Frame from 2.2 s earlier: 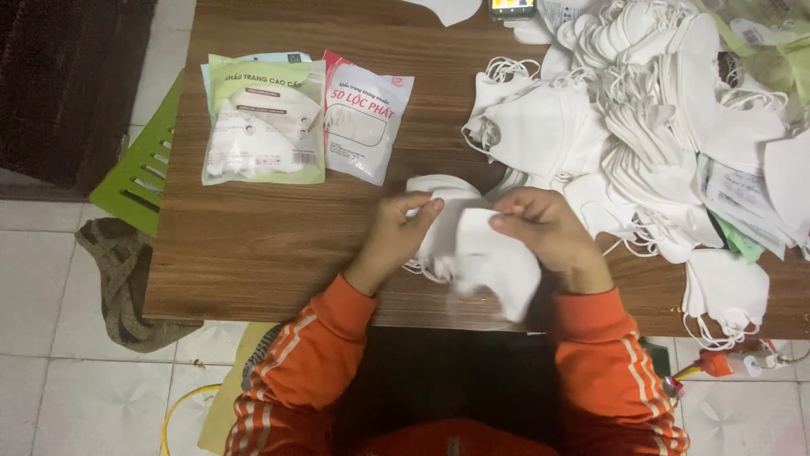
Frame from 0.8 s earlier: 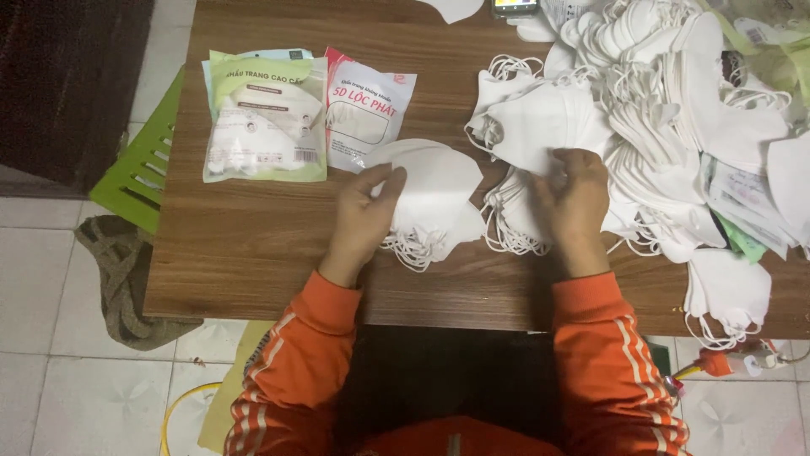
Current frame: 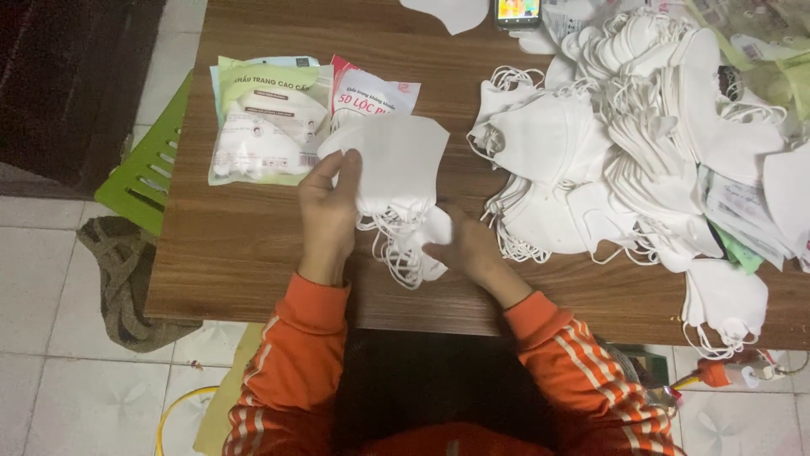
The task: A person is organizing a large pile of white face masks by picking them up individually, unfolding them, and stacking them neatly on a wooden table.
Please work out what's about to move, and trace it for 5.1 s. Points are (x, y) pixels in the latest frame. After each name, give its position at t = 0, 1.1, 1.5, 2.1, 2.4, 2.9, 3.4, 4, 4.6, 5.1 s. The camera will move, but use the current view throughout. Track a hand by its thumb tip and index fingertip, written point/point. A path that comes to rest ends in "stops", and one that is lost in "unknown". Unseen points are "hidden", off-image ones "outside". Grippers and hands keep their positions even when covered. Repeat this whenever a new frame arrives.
stack of white face masks: (390, 162) (438, 200) (440, 202) (444, 202) (444, 202) (444, 202) (445, 203) (446, 205) (440, 206) (461, 233)
small bunch of white face masks: (420, 241) (573, 209) stops
white face mask: hidden hidden hidden hidden hidden hidden hidden hidden (537, 216) (479, 244)
left hand: (349, 154)/(359, 149) (407, 176)/(412, 177) (413, 180)/(415, 181) (415, 181)/(418, 180) (415, 181)/(419, 180) (415, 181)/(420, 182) (418, 182)/(419, 182) (415, 183)/(418, 182) (422, 184)/(425, 182) (445, 204)/(454, 204)
right hand: (425, 251)/(440, 210) (576, 197)/(592, 175) (576, 194)/(593, 178) (586, 190)/(599, 183) (591, 184)/(600, 180) (569, 194)/(586, 179) (571, 193)/(588, 176) (573, 194)/(589, 176) (553, 198)/(567, 182) (475, 223)/(482, 215)

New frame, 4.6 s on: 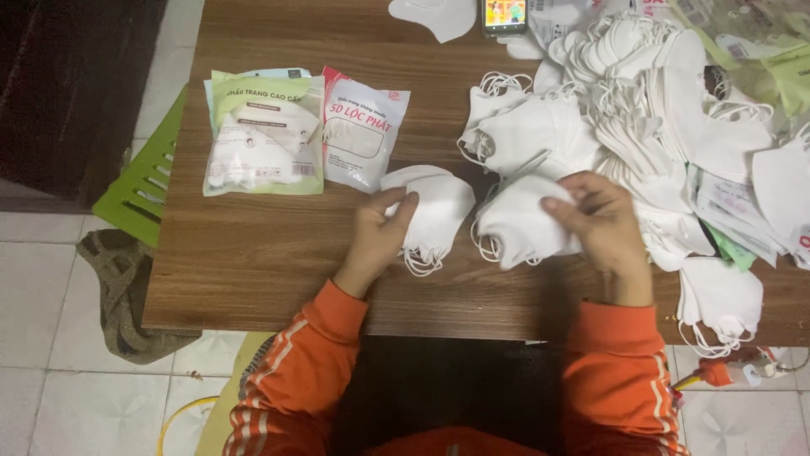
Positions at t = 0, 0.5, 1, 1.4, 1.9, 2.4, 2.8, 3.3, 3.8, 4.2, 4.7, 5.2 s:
stack of white face masks: (430, 213) (452, 239) (453, 239) (452, 239) (453, 235) (446, 232) (449, 241) stops
white face mask: (525, 220) (469, 249) (468, 247) (465, 247) hidden hidden hidden hidden hidden hidden hidden hidden
white face mask: hidden hidden hidden hidden hidden (546, 207) (478, 251) (471, 253) hidden hidden hidden hidden
white face mask: hidden hidden hidden hidden hidden hidden hidden hidden hidden hidden (549, 204) (478, 251)
left hand: (412, 192)/(416, 190) (435, 211)/(444, 211) (439, 215)/(449, 214) (440, 217)/(447, 216) (438, 212)/(444, 210) (430, 209)/(438, 208) (434, 212)/(442, 212) (445, 220)/(450, 219) (441, 217)/(446, 214) stops
right hand: (539, 203)/(553, 187) (466, 229)/(472, 221) (466, 226)/(474, 220) (464, 226)/(471, 216) (549, 200)/(572, 178) (575, 181)/(589, 175) (484, 222)/(486, 212) (470, 223)/(476, 216) (529, 196)/(532, 190) (559, 201)/(576, 183) (583, 176)/(588, 173) (480, 224)/(482, 213)

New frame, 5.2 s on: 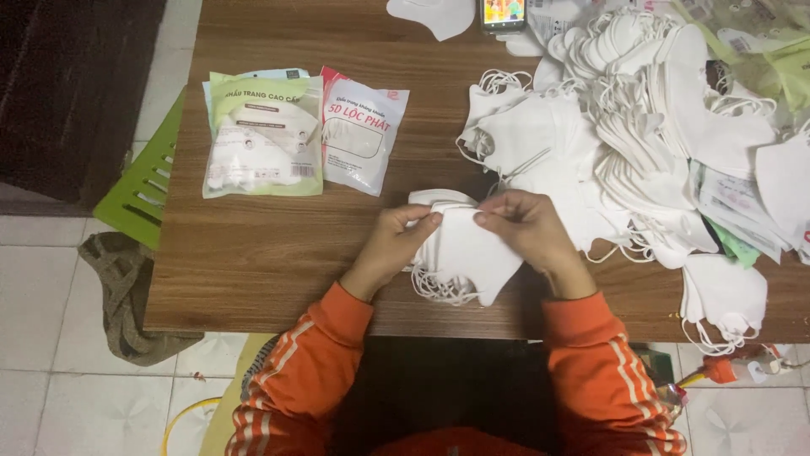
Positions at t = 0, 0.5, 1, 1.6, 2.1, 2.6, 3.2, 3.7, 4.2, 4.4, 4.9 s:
white face mask: hidden hidden hidden hidden (540, 231) (475, 251) (470, 251) hidden hidden hidden hidden
white face mask: hidden hidden hidden hidden hidden hidden hidden hidden hidden (534, 207) (523, 231)
right hand: (480, 222)/(482, 211) (470, 218)/(475, 212) (479, 213)/(483, 205) (546, 199)/(572, 178) (556, 192)/(566, 177) (474, 221)/(479, 213) (469, 227)/(473, 218) (551, 198)/(574, 173) (553, 199)/(572, 176) (550, 199)/(568, 184) (533, 208)/(540, 198)

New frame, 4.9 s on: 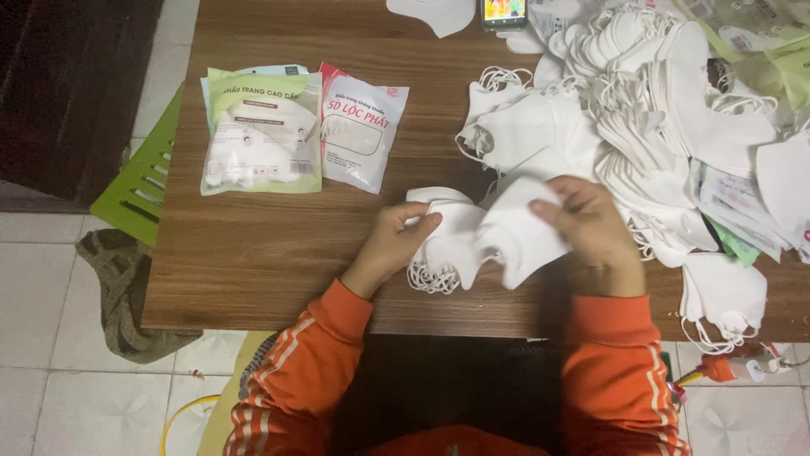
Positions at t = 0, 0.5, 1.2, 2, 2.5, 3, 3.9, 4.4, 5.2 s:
stack of white face masks: (447, 236) (452, 240) (455, 238) (456, 237) (455, 235) (446, 235) (459, 244) (454, 234) (358, 154)
white face mask: (523, 229) (477, 248) (468, 244) hidden hidden hidden hidden hidden hidden
white face mask: hidden (541, 186) (541, 186) (533, 199) (532, 198) (525, 232) (473, 251) hidden hidden
left hand: (436, 215)/(440, 209) (440, 218)/(442, 216) (442, 221)/(443, 212) (440, 219)/(442, 211) (440, 219)/(442, 211) (438, 216)/(440, 208) (448, 227)/(447, 218) (437, 214)/(436, 201) (303, 155)/(305, 129)
right hand: (533, 206)/(540, 196) (474, 228)/(477, 225) (474, 221)/(477, 212) (551, 194)/(573, 167) (566, 177)/(573, 172) (539, 202)/(550, 185) (467, 228)/(475, 218) (538, 185)/(542, 171) (429, 208)/(450, 185)

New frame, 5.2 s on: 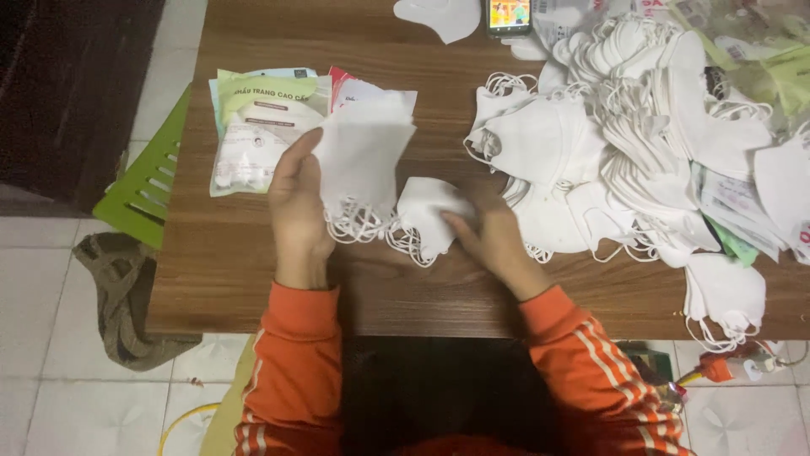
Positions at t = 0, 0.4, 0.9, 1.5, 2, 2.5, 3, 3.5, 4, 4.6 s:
stack of white face masks: (363, 158) (375, 161) (402, 187) (419, 214) (428, 210) (460, 236) (457, 230) (459, 229) (454, 228) (465, 231)
small bunch of white face masks: (428, 218) (423, 230) (492, 217) (542, 198) (546, 212) (555, 240) stops
white face mask: hidden hidden hidden hidden (525, 219) (470, 238) hidden hidden hidden hidden
white face mask: hidden hidden hidden hidden hidden hidden hidden hidden (562, 170) (482, 232)
left hand: (310, 158)/(313, 133) (347, 172)/(345, 152) (373, 187)/(369, 159) (406, 189)/(406, 177) (427, 174)/(421, 175) (449, 200)/(447, 198) (444, 193)/(445, 192) (448, 194)/(447, 192) (443, 192)/(441, 190) (449, 193)/(452, 191)
right hand: (431, 213)/(452, 191) (425, 237)/(453, 198) (500, 221)/(510, 179) (555, 178)/(575, 145) (547, 188)/(549, 173) (503, 200)/(505, 192) (568, 178)/(600, 139) (565, 178)/(600, 137) (560, 180)/(580, 161) (488, 204)/(490, 202)

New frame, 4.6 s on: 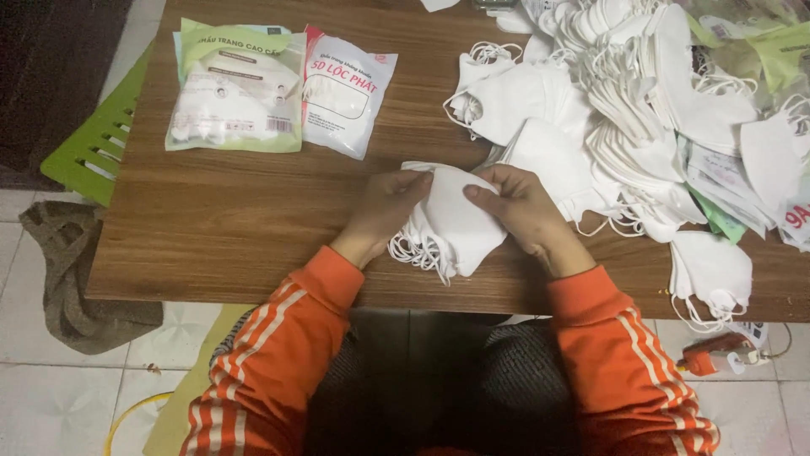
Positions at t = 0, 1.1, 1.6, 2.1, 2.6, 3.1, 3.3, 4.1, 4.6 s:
white face mask: hidden hidden hidden hidden hidden (511, 188) (477, 210) (453, 214) (463, 214)
left hand: (431, 176)/(434, 178) (428, 173)/(439, 182) (428, 174)/(429, 177) (430, 179)/(431, 179) (430, 182)/(429, 179) (426, 175)/(424, 174) (431, 174)/(437, 179) (439, 181)/(441, 180) (443, 193)/(460, 171)
right hand: (468, 190)/(471, 190) (466, 188)/(470, 188) (486, 177)/(486, 170) (533, 169)/(575, 130) (540, 166)/(575, 122) (533, 157)/(542, 146) (491, 182)/(495, 170) (462, 192)/(471, 177) (475, 184)/(475, 175)

